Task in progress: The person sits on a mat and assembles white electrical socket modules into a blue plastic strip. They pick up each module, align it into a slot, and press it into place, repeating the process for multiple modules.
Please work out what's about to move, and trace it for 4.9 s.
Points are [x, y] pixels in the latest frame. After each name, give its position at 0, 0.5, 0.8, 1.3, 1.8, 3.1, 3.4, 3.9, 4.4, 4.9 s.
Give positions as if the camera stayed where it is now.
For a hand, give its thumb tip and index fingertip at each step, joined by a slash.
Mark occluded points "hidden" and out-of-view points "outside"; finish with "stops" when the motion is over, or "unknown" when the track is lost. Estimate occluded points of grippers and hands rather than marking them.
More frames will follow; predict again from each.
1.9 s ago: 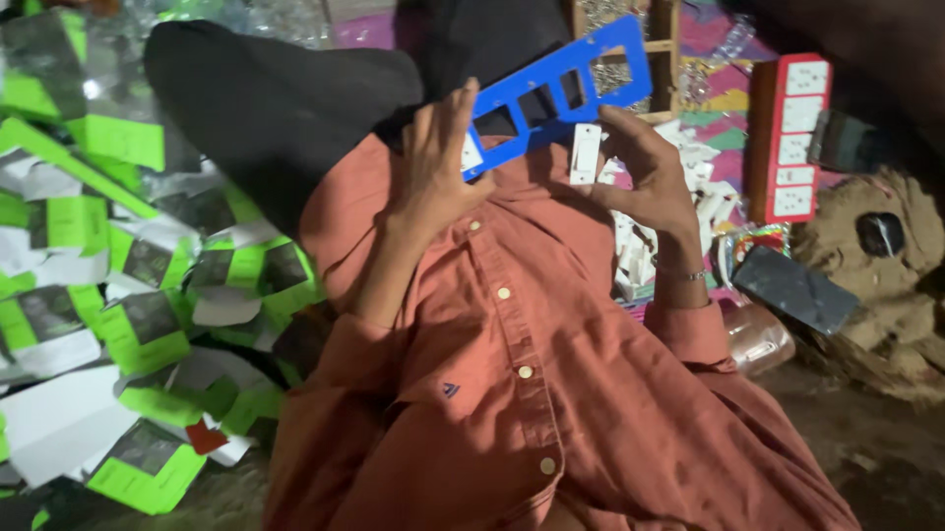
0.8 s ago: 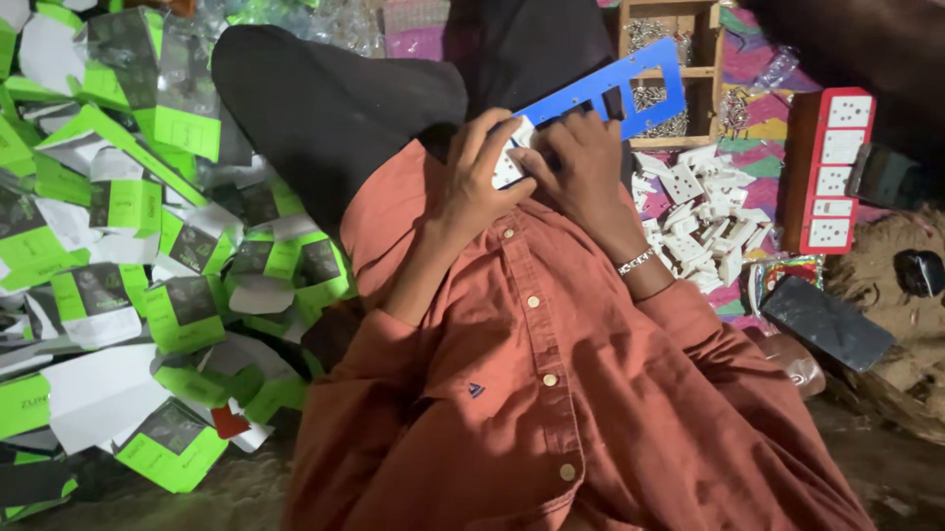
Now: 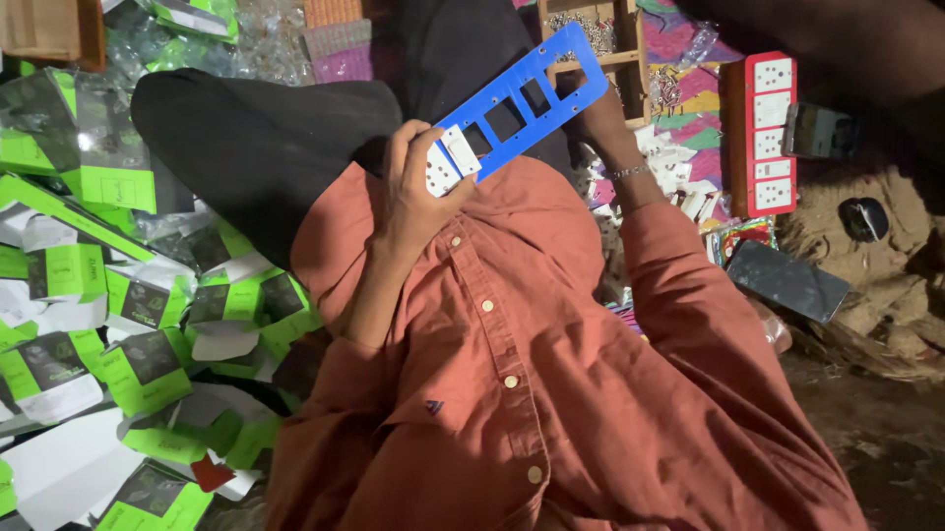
right hand: [555, 104]/[560, 100] [602, 82]/[598, 80] [602, 78]/[604, 75] [604, 56]/[604, 58] [670, 73]/[668, 61] [480, 139]/[473, 127] [473, 138]/[471, 102] [463, 136]/[466, 92] [467, 145]/[470, 108] [471, 144]/[474, 114]

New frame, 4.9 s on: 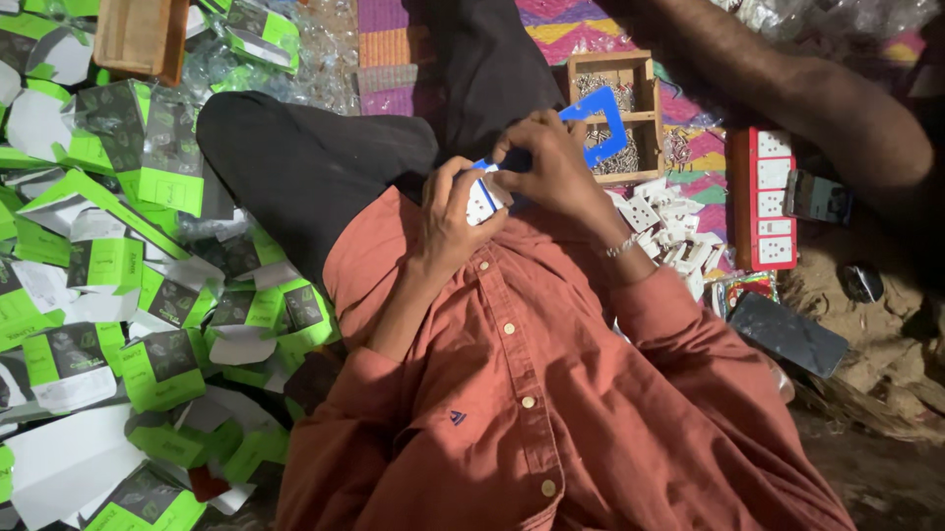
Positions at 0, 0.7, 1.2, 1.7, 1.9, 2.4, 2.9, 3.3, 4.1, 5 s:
white switch module: [498, 190] [496, 189] [498, 191] [495, 186] [491, 185] [483, 187] [478, 182] [484, 187] stops
right hand: [498, 185]/[504, 158] [501, 185]/[504, 172] [498, 180]/[505, 163] [626, 146]/[629, 146] [681, 161]/[679, 168] [630, 147]/[634, 138] [603, 148]/[611, 142] [614, 139]/[615, 132] [606, 115]/[609, 115] [604, 136]/[617, 133]

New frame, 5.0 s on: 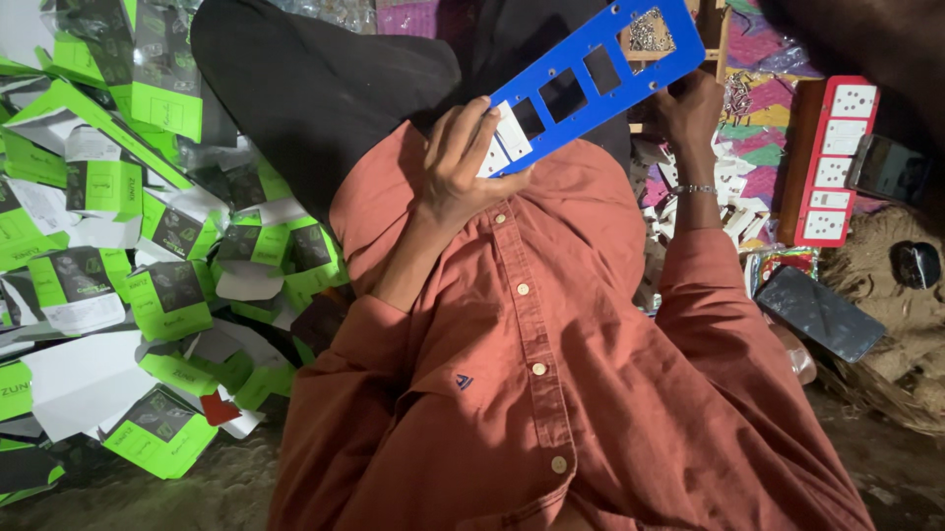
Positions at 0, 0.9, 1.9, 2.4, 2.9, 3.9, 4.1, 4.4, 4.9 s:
blue plastic faceplate strip with socket: [579, 89] [578, 92] [418, 29] [432, 21] [459, 18] [467, 13] stops
white switch module: [509, 131] [510, 131] [430, 80] [442, 75] [457, 81] [465, 80] stops
left hand: [524, 155]/[493, 109] [520, 158]/[496, 109] [420, 94]/[430, 78] [417, 89]/[447, 79] [418, 85]/[474, 74] [430, 82]/[467, 81] [431, 81]/[468, 83] [426, 79]/[459, 78] [429, 80]/[457, 78]

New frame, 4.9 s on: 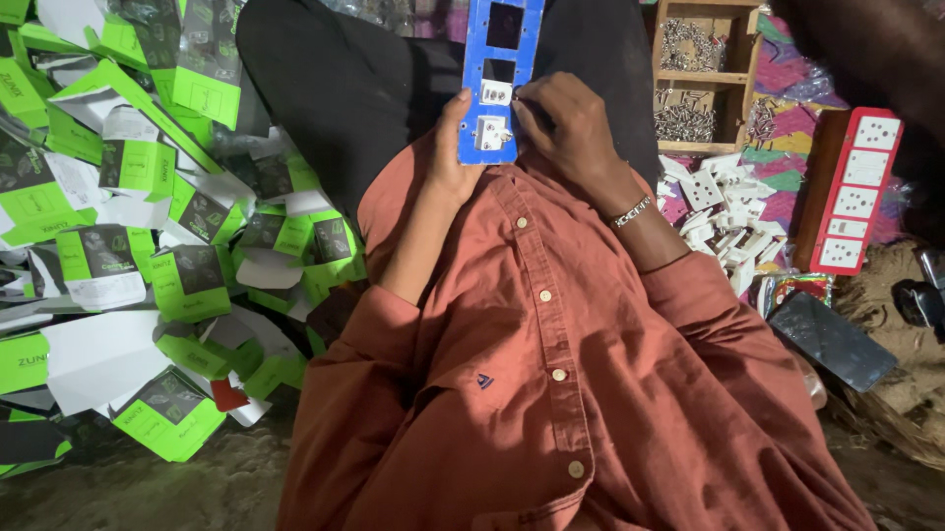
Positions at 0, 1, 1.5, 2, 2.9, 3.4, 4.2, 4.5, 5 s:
blue plastic faceplate strip with socket: [503, 32] [415, 58] [415, 79] [410, 250] [391, 155] [387, 118] [481, 82] [439, 91] [490, 52]
white switch module: [496, 93] [434, 84] [438, 110] [450, 210] [427, 183] [429, 170] [490, 157] [468, 154] [506, 125]
left hand: [460, 93]/[487, 92] [438, 107]/[427, 79] [448, 142]/[422, 102] [477, 249]/[444, 205] [469, 235]/[438, 184] [486, 229]/[462, 168] [506, 198]/[468, 137] [485, 196]/[454, 134] [495, 153]/[502, 108]
right hand: [517, 107]/[524, 95] [549, 88]/[552, 81] [571, 83]/[568, 74] [560, 106]/[576, 95] [508, 177]/[513, 178] [475, 165]/[484, 166] [477, 165]/[481, 161] [482, 160]/[487, 158] [624, 135]/[622, 139]

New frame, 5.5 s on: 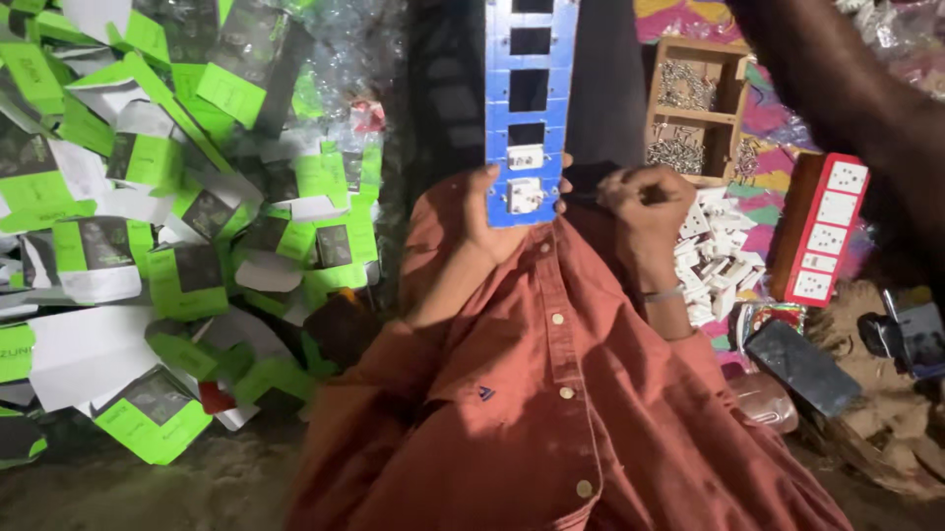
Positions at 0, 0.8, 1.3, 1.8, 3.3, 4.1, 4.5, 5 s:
blue plastic faceplate strip with socket: [529, 91] [554, 90] [559, 88] [544, 84] [508, 90] [610, 128] [614, 144] [606, 141]
white switch module: [524, 156] [537, 153] [540, 152] [528, 150] [499, 147] [554, 171] stops
left hand: [492, 166]/[554, 149] [505, 150]/[542, 152] [508, 149]/[544, 150] [494, 146]/[531, 143] [522, 175]/[495, 134] [559, 187]/[557, 153] [558, 199]/[564, 148] [550, 199]/[555, 149]
right hand: [614, 183]/[629, 187] [558, 168]/[561, 154] [561, 167]/[567, 151] [573, 187]/[564, 166] [662, 139]/[665, 132] [653, 181]/[642, 173] [592, 179]/[597, 153] [578, 181]/[580, 170]

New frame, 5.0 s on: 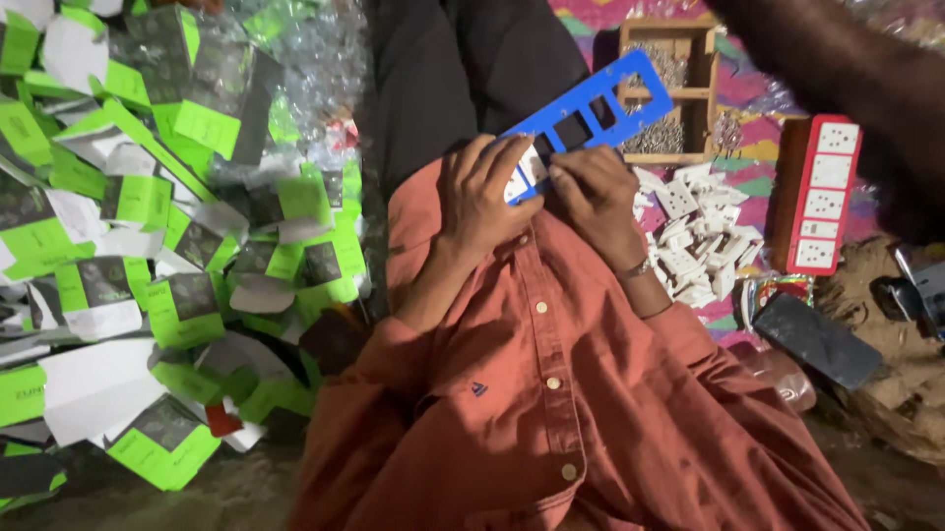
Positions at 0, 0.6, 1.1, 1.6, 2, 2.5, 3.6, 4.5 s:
blue plastic faceplate strip with socket: [579, 125] [576, 126] [563, 97] [481, 64] [457, 60] [474, 58] [499, 56] [500, 61]
white switch module: [532, 165] [528, 162] [510, 150] [462, 136] [461, 130] [475, 124] hidden hidden
left hand: [532, 190]/[527, 139] [529, 188]/[526, 143] [527, 180]/[517, 161] [482, 165]/[465, 155] [457, 153]/[450, 149] [448, 138]/[457, 134] [471, 134]/[477, 135] [472, 136]/[475, 142]
right hand: [557, 169]/[557, 157] [539, 185]/[534, 171] [621, 143]/[622, 138] [616, 52]/[625, 49] [647, 46]/[657, 42] [522, 132]/[521, 122] [482, 139]/[486, 125] [487, 141]/[489, 126]

